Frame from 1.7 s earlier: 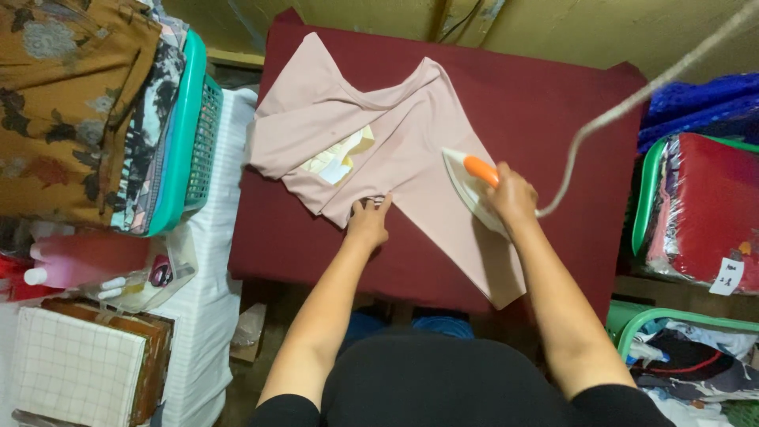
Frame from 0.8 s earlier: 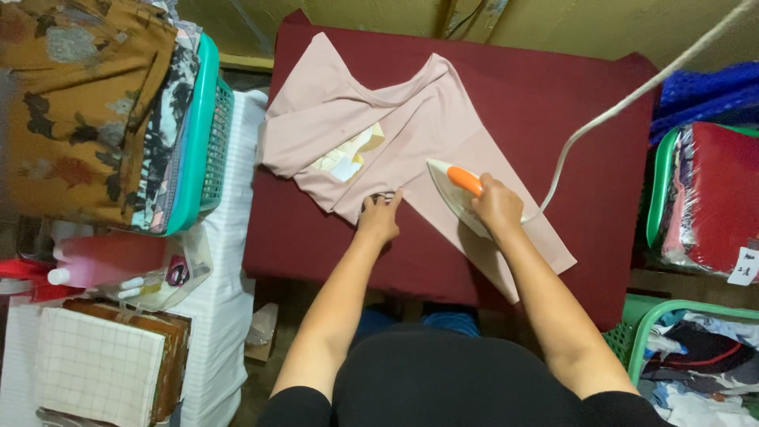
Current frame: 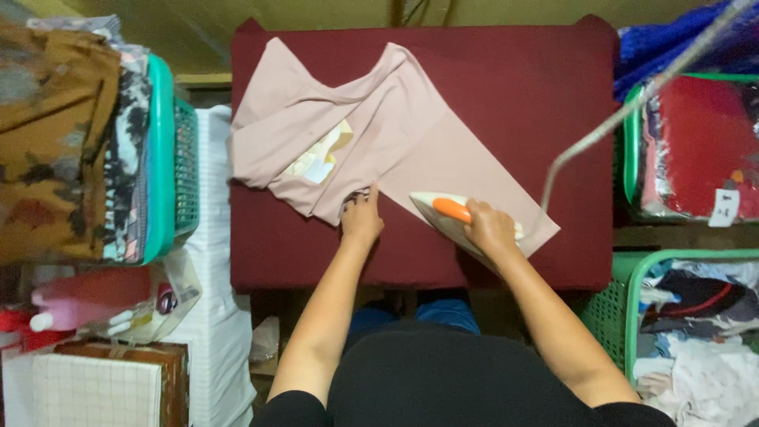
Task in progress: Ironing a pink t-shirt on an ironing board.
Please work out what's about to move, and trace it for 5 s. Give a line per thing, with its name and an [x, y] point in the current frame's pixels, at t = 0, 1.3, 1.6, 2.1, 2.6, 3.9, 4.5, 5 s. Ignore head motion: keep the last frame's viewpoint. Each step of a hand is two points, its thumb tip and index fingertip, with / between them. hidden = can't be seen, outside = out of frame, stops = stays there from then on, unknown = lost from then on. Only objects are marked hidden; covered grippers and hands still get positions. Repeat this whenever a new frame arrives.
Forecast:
pink printed t-shirt: [362, 145] [368, 128] [363, 134] [357, 134] [380, 127] [619, 162] [455, 150] [423, 152]
white iron with orange handle: [453, 219] [568, 115] [569, 63] [608, 57] stops
left hand: [376, 221]/[374, 185] [363, 155]/[362, 136] [298, 120]/[282, 91] [297, 133]/[293, 115] [265, 165]/[256, 152] [333, 354]/[364, 323] [350, 273]/[354, 267] [327, 272]/[329, 267]
right hand: [468, 224]/[472, 211] [579, 120]/[594, 111] [581, 70]/[601, 48] [432, 112]/[441, 105] [548, 55]/[549, 48] outside outside [555, 200]/[561, 193]

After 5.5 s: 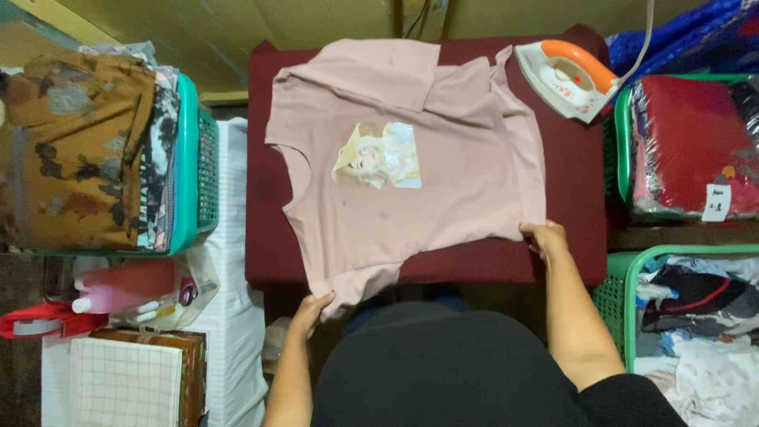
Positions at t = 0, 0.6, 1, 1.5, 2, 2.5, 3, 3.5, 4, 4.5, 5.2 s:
pink printed t-shirt: [406, 166] [407, 160] [393, 73] [407, 149] [411, 144] [412, 150] [413, 151] [419, 163] [416, 152] [407, 138] [394, 127]
white iron with orange handle: [569, 81] [569, 81] [569, 81] [569, 81] [569, 81] [569, 81] [569, 81] [555, 56] [536, 109] [318, 190] [242, 225]
left hand: [331, 293]/[333, 298] [273, 221]/[285, 213] [124, 134]/[163, 114] [298, 269]/[302, 265] [302, 257]/[302, 258] [293, 187]/[291, 186] [288, 190]/[282, 190] [287, 191]/[283, 195] [282, 193]/[281, 200] [289, 211]/[285, 216] [295, 245]/[296, 248]
right hand: [523, 222]/[531, 222] [544, 164]/[542, 154] [654, 55]/[645, 28] [521, 230]/[524, 222] [543, 224]/[553, 217] [538, 182]/[543, 181] [514, 132]/[522, 130] [584, 95]/[591, 74] [569, 148]/[583, 139] [371, 203]/[373, 194] [303, 209]/[304, 204]

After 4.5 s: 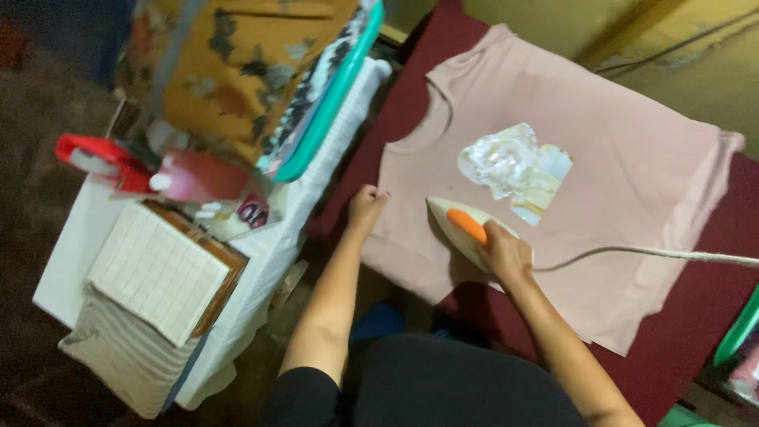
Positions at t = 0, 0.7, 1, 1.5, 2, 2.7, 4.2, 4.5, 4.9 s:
pink printed t-shirt: [551, 192] [550, 177] [554, 182] [550, 178] [543, 177] [542, 185] [543, 187] [539, 185] [536, 183]
white iron with orange handle: [472, 234] [399, 217] [402, 180] [397, 177] [440, 231] [512, 259] [591, 301] [622, 287] [593, 243]
left hand: [385, 192]/[377, 192] [372, 227]/[370, 228] [370, 228]/[369, 229] [369, 228]/[367, 229] [365, 227]/[366, 226] [375, 219]/[369, 218] [372, 221]/[364, 224] [372, 220]/[364, 221] [381, 207]/[370, 207]
right hand: [482, 242]/[488, 234] [411, 208]/[413, 203] [413, 177]/[415, 174] [415, 168]/[414, 168] [456, 226]/[453, 223] [527, 269]/[531, 257] [599, 316]/[612, 307] [624, 295]/[640, 289] [606, 251]/[615, 251]

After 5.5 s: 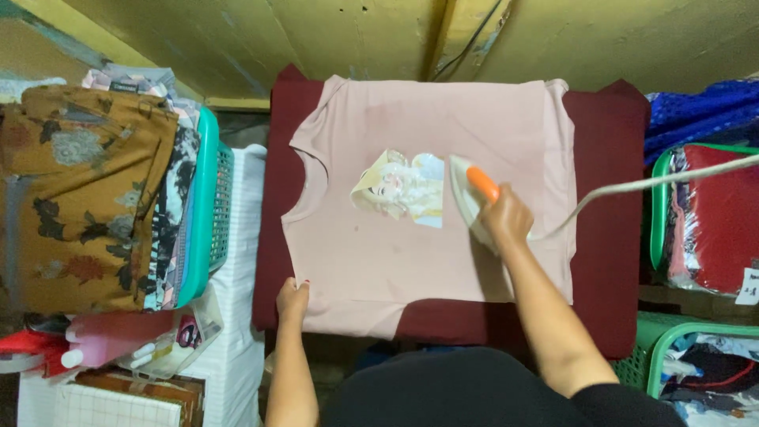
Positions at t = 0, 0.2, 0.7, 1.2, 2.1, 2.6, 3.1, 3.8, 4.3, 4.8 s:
pink printed t-shirt: [429, 196] [431, 197] [429, 194] [432, 198] [434, 190] [431, 194] [430, 195] [432, 188] [435, 180] [438, 178]
white iron with orange handle: [478, 199] [507, 162] [531, 223] [528, 161] [371, 264] [325, 202] [332, 261] [303, 256] [360, 275] [514, 277]
right hand: [491, 200]/[499, 194] [507, 171]/[522, 162] [541, 229]/[550, 222] [523, 158]/[546, 164] [379, 269]/[388, 254] [319, 192]/[338, 187] [335, 263]/[345, 249] [311, 258]/[319, 243] [371, 282]/[375, 265] [527, 282]/[526, 261]

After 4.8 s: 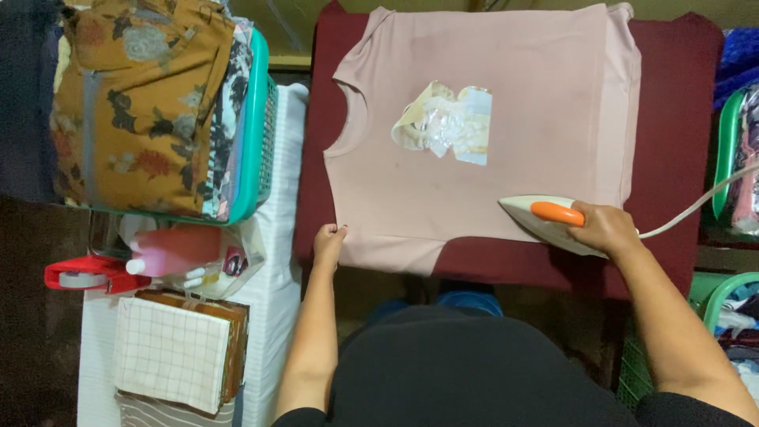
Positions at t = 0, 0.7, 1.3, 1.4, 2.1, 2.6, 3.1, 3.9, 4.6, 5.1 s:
pink printed t-shirt: [480, 130] [481, 136] [483, 142] [477, 143] [471, 153] [471, 150] [472, 144] [479, 145] [478, 198] [469, 200]
white iron with orange handle: [557, 222] [399, 214] [487, 205] [526, 205] [577, 108] [587, 171] [667, 252] [683, 263] [683, 263] [673, 242]
left hand: [344, 228]/[340, 225] [340, 229]/[340, 230] [342, 230]/[342, 232] [343, 230]/[341, 232] [347, 225]/[335, 225] [348, 223]/[337, 224] [345, 218]/[340, 221] [334, 223]/[332, 224] [319, 283]/[319, 281] [320, 263]/[316, 256]
right hand: [569, 230]/[569, 210] [412, 217]/[417, 209] [498, 214]/[507, 203] [534, 211]/[543, 204] [573, 114]/[601, 105] [590, 177]/[605, 176] [670, 255]/[692, 257] [586, 243]/[585, 237] [606, 315]/[598, 307] [638, 278]/[657, 267]

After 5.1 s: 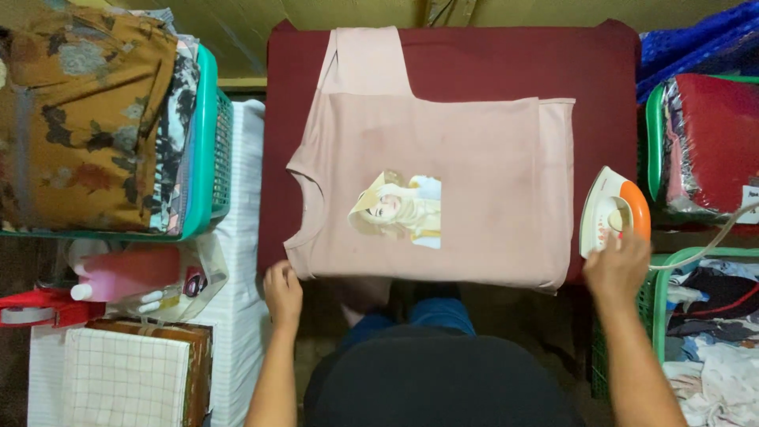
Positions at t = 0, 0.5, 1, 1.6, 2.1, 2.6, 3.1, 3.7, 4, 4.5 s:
pink printed t-shirt: [433, 196] [427, 188] [432, 196] [438, 197] [435, 187] [427, 192] [419, 187] [421, 191] [437, 195] [436, 189]
white iron with orange handle: [614, 216] [583, 193] [510, 144] [450, 119] [370, 105] [321, 124] [303, 121] [357, 126] [433, 123] [531, 127]
left hand: [292, 270]/[287, 263] [304, 177]/[284, 169] [302, 176]/[292, 174] [329, 118]/[322, 122] [320, 125]/[315, 134] [303, 180]/[299, 182] [295, 180]/[290, 182] stops
right hand: [591, 255]/[606, 242] [590, 206]/[608, 196] [527, 150]/[532, 144] [469, 134]/[468, 125] [392, 122]/[393, 114] [347, 129]/[346, 127] [331, 127]/[330, 120] [382, 130]/[381, 125] [449, 138]/[454, 121] [550, 139]/[552, 128]

